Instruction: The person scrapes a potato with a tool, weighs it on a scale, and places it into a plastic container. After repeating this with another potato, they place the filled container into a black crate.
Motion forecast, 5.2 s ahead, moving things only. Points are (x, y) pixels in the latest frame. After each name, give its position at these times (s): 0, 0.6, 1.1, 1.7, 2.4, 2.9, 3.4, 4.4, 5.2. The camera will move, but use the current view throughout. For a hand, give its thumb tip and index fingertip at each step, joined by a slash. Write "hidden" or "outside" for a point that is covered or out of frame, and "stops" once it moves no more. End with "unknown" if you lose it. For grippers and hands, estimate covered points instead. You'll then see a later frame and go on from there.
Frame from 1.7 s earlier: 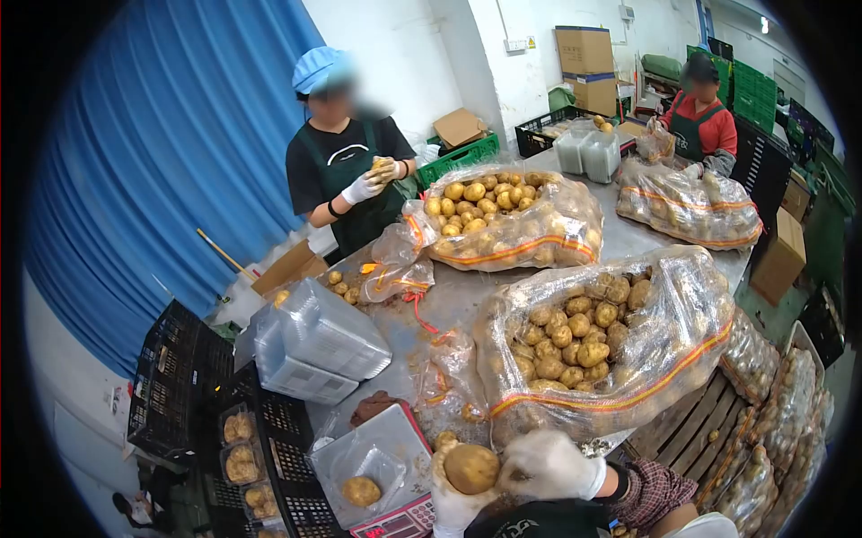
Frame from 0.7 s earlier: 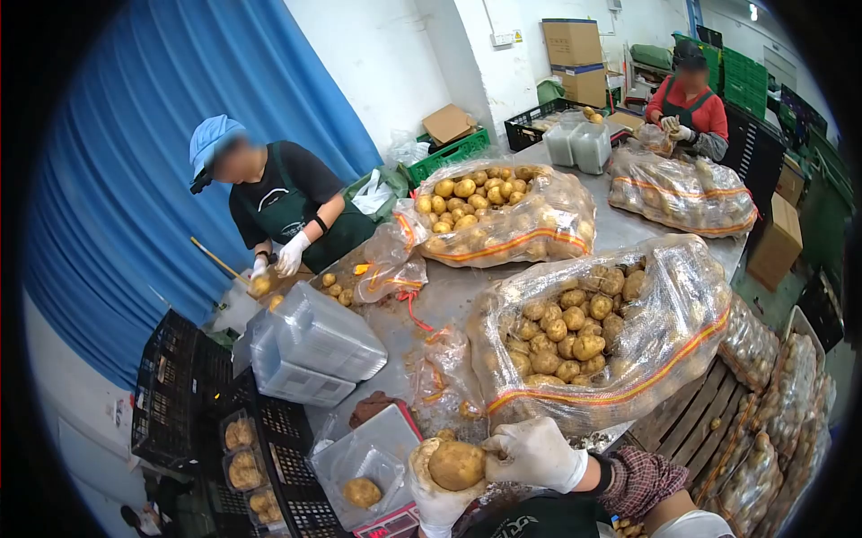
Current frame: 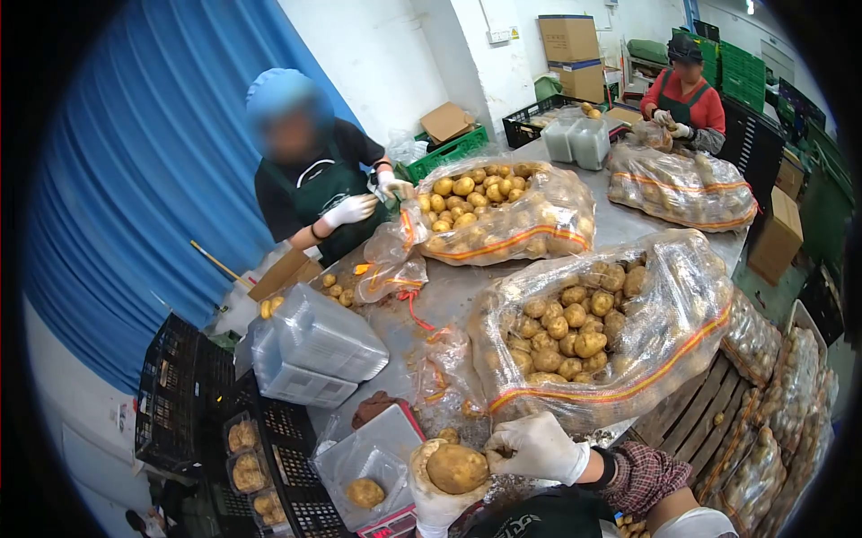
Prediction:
large oval potato: (457, 468) (455, 447) (400, 467) (393, 475) (391, 474) (457, 484) (451, 469) (446, 467) (436, 461)
red-handled knife: hidden hidden hidden hidden hidden (465, 439) (491, 424) (484, 460) (479, 457)
left hand: (488, 485)/(438, 448) (436, 462)/(458, 443) (359, 473)/(399, 450) (359, 483)/(393, 460) (359, 479)/(397, 458) (392, 481)/(453, 463) (416, 461)/(452, 445) (415, 466)/(439, 449) (422, 466)/(419, 444)
right hand: (489, 463)/(492, 453) (456, 484)/(427, 459) (456, 432)/(455, 428) (455, 387)/(457, 389) (436, 386)/(442, 386) (440, 390)/(449, 385) (490, 437)/(482, 417) (484, 471)/(489, 446) (479, 462)/(481, 438)

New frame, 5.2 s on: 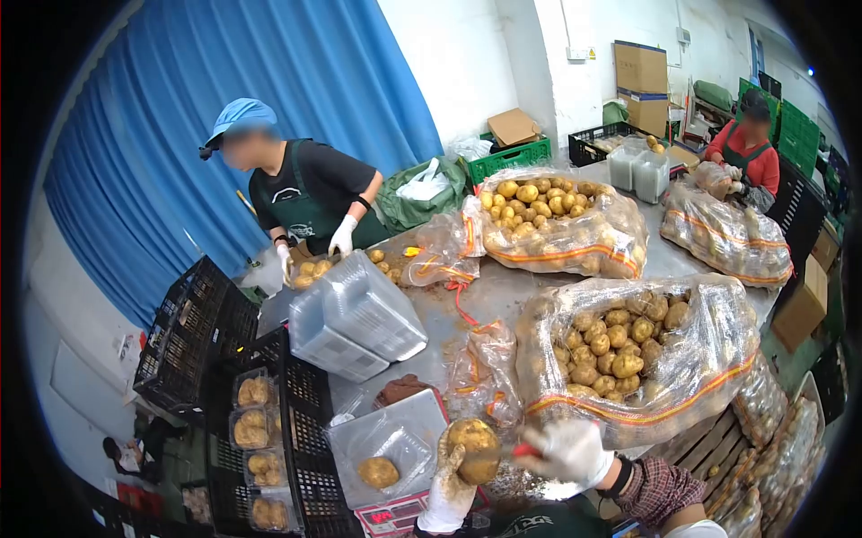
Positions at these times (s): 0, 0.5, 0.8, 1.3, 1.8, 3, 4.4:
red-handled knife: (521, 451) (522, 439) (518, 402) (508, 454) (513, 437) (516, 453) (521, 432)
left hand: (460, 453)/(457, 431) (450, 454)/(471, 437) (442, 461)/(474, 440) (438, 455)/(469, 438) (440, 453)/(470, 435) (449, 453)/(475, 435) (453, 449)/(494, 438)
right hand: (519, 456)/(529, 432) (504, 449)/(511, 417) (503, 421)/(519, 410) (505, 453)/(527, 439) (504, 459)/(526, 444) (500, 457)/(510, 437) (497, 453)/(502, 418)

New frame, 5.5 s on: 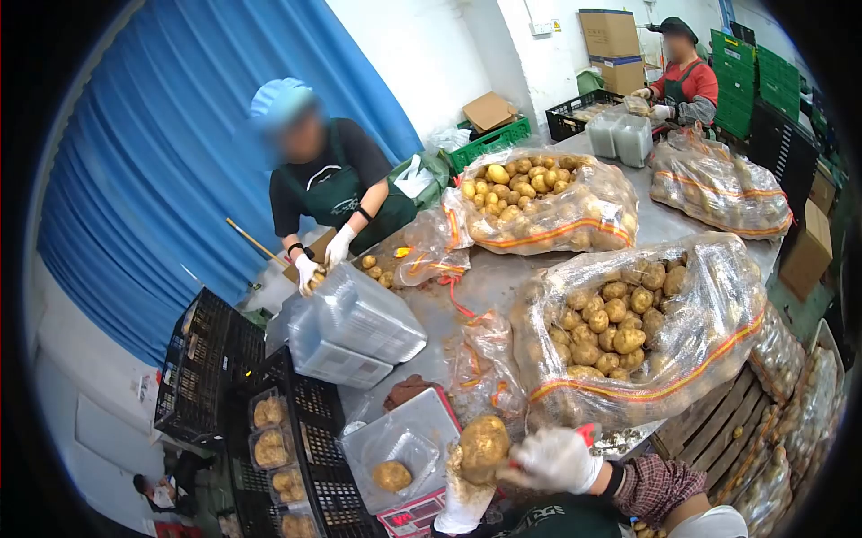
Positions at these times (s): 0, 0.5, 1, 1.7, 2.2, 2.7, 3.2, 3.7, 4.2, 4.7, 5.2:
large oval potato: (482, 449) (479, 454) (476, 457) (463, 467) (423, 499) (397, 501) (448, 481) (486, 472) (421, 450) (382, 473) (382, 473)
red-handled knife: (519, 464) (518, 449) (522, 436) (523, 447) stops
left hand: (450, 451)/(481, 433) (438, 459)/(477, 433) (435, 460)/(475, 434) (486, 487)/(447, 443) (398, 488)/(410, 478) (391, 508)/(388, 478) (440, 500)/(436, 475) (472, 485)/(467, 465) (452, 513)/(449, 505) (370, 521)/(368, 514) (362, 511)/(347, 498)
right hand: (506, 463)/(527, 449) (510, 455)/(535, 444) (512, 451)/(532, 434) (502, 481)/(497, 436) (455, 509)/(423, 480) (434, 511)/(406, 478) (489, 484)/(449, 466) (516, 479)/(487, 454) (438, 469)/(431, 424) (393, 438)/(387, 414) (382, 489)/(366, 461)

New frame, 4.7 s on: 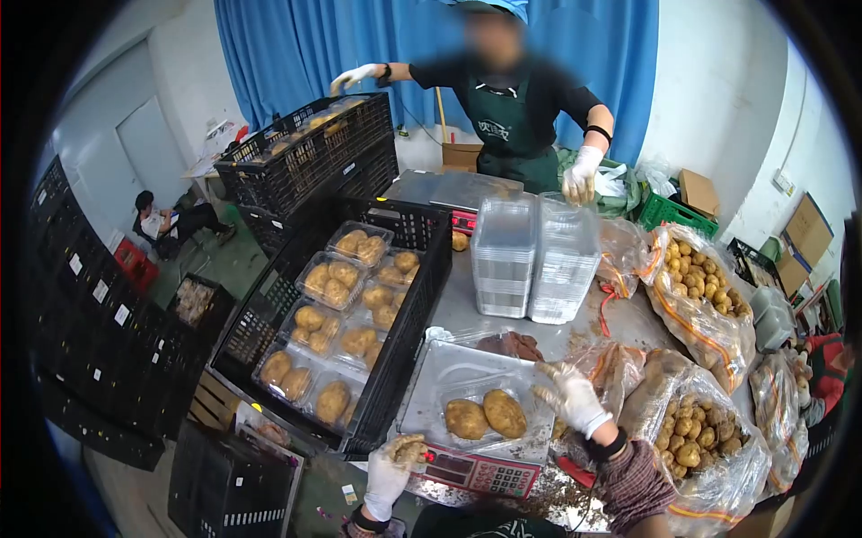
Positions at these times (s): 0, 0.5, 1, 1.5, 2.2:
smaller oval potato: (466, 418) (461, 410) (557, 452) (581, 455) (564, 422)
left hand: (418, 450)/(420, 440) (432, 440)/(426, 416) (538, 436)/(559, 435) (548, 450)/(578, 447) (525, 462)/(533, 450)
right hand: (530, 395)/(538, 368) (463, 428)/(467, 389) (555, 473)/(561, 445) (580, 479)/(596, 447) (552, 446)/(580, 402)

